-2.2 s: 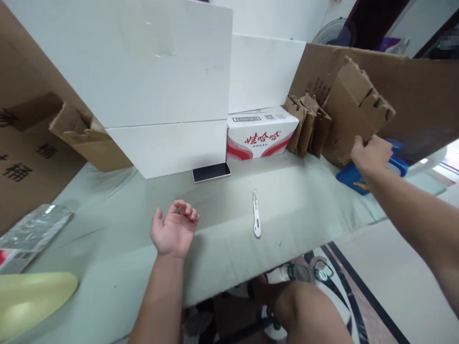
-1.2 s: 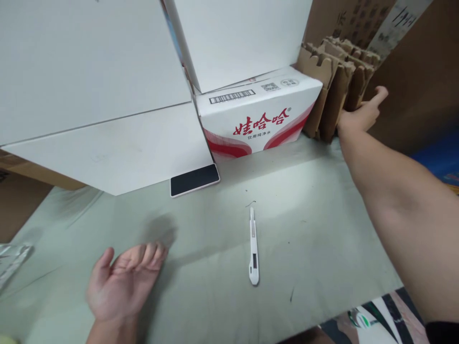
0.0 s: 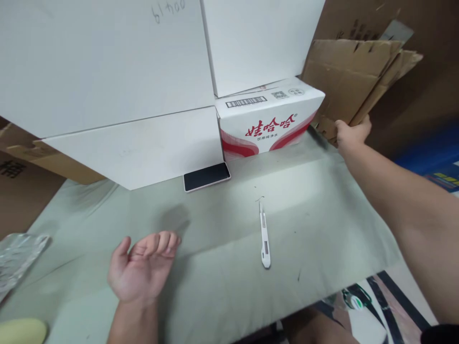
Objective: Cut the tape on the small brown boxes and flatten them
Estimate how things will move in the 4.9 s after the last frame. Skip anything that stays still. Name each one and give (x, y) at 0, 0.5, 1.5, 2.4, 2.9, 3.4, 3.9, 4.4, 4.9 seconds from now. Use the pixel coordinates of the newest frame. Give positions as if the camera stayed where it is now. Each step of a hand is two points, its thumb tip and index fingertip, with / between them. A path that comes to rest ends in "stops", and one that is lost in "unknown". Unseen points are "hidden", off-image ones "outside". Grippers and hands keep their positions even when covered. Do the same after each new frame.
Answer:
flattened brown cardboard box: (380, 84) (383, 110) stops
stack of flattened brown boxes: (348, 84) (344, 102) stops
small brown cardboard box: (57, 161) (57, 161) (30, 170) outside outside (196, 336) (209, 276) (202, 305) (204, 291)
left hand: (133, 235)/(138, 262) (116, 242)/(126, 272) outside outside/(46, 299) (101, 291)/(131, 261) (140, 290)/(162, 265) (159, 271)/(190, 279) (169, 308)/(178, 257) (176, 299)/(193, 263)
right hand: (334, 123)/(346, 112) (310, 161)/(313, 151) (50, 187)/(52, 177) outside outside/(215, 317) (274, 343)/(243, 295) outside/(231, 288) outside/(224, 303) (262, 251)/(265, 228)

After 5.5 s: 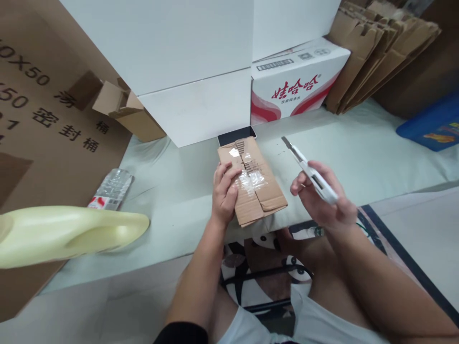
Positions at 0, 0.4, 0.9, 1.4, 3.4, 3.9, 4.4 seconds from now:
white utility knife: (311, 172) (305, 206) (279, 203) (351, 209) hidden hidden hidden
left hand: (235, 184)/(241, 172) (236, 184)/(243, 173) (237, 185)/(243, 173) (237, 185)/(240, 170) (224, 208)/(221, 199) unknown
right hand: (327, 195)/(300, 166) (294, 204)/(290, 197) (271, 203)/(266, 199) (335, 197)/(318, 186) (286, 200)/(276, 186) (281, 203)/(280, 182) (285, 207)/(275, 191)

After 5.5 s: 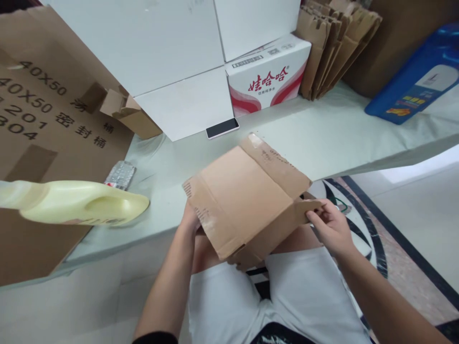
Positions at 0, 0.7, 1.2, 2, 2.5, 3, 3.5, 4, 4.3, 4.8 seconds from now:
small brown cardboard box: (250, 199) (293, 178) (390, 87) (357, 33) (337, 57) (320, 76) stops
right hand: (305, 210)/(306, 206) (337, 202)/(333, 202) (386, 113)/(383, 120) (357, 68)/(364, 73) unknown

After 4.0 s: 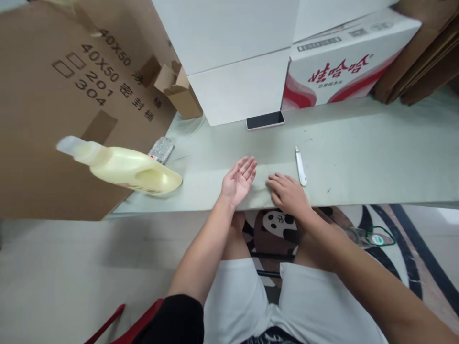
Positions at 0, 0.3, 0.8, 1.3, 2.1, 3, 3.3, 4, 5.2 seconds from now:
small brown cardboard box: (181, 94) (181, 94) (181, 94) (180, 90) hidden (227, 156) (231, 166) (259, 168) (295, 158)
left hand: (239, 163)/(248, 159) (241, 161)/(255, 156) (247, 174)/(260, 172) (184, 103)/(178, 91) unknown
right hand: (272, 190)/(265, 183) (275, 187)/(269, 182) (256, 183)/(254, 187) (272, 186)/(268, 187) (272, 185)/(266, 187) (286, 233)/(275, 227) (304, 214)/(290, 206) (286, 194)/(284, 166) (293, 210)/(297, 180)

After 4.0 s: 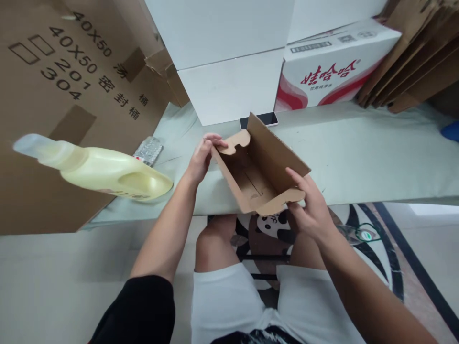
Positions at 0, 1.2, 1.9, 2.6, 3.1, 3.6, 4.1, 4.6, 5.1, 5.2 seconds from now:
small brown cardboard box: (260, 170) (299, 160) (284, 170) (286, 167) (279, 167) (277, 167) (282, 170) (281, 171) (280, 165) (274, 162)
white utility knife: (295, 167) (295, 167) (295, 167) (398, 183) (320, 195) (303, 198) (322, 215) (325, 177) (318, 169) (318, 169)
right hand: (287, 197)/(284, 168) (294, 213)/(298, 182) (313, 179)/(311, 169) (372, 193)/(359, 174) (308, 192)/(301, 191) (295, 193)/(291, 196) (306, 199)/(301, 205) (322, 187)/(319, 172) (309, 195)/(301, 181) (301, 201)/(294, 187)

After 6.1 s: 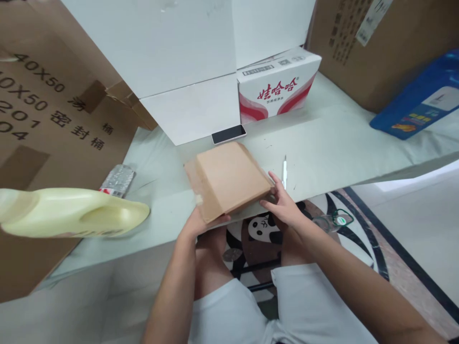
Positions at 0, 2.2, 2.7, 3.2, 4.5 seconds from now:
small brown cardboard box: (228, 180) (302, 169) (388, 51) (315, 59) (303, 62)
left hand: (228, 217)/(221, 199) (229, 188)/(228, 184) (244, 201)/(245, 190) (243, 201)/(245, 192) unknown
right hand: (260, 200)/(268, 172) (342, 203)/(337, 215) (365, 109)/(359, 114) (314, 89)/(323, 77) (277, 165)/(278, 161)

